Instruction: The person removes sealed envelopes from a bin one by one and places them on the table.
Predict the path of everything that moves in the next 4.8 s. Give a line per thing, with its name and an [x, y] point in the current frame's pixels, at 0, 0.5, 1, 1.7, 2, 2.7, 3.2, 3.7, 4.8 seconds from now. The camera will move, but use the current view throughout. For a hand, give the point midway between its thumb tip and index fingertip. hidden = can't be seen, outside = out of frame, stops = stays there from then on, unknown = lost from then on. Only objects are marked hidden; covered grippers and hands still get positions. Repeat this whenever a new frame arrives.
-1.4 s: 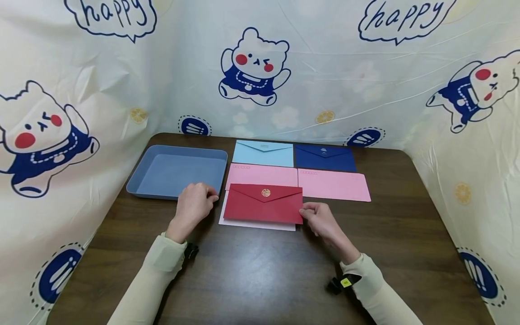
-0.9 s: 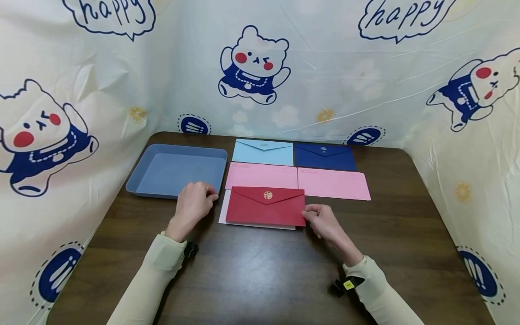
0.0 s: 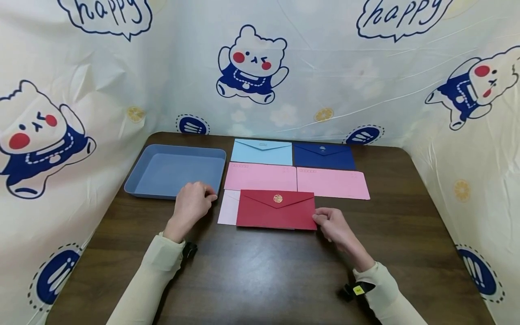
red envelope with gold seal: [276, 209] [286, 210] [294, 212] [303, 214] [307, 213] [314, 215] [321, 214] [326, 215] [333, 216]
right hand: [304, 215] [313, 216] [321, 218] [329, 220] [333, 221] [342, 222] [348, 222] [354, 224] [362, 224]

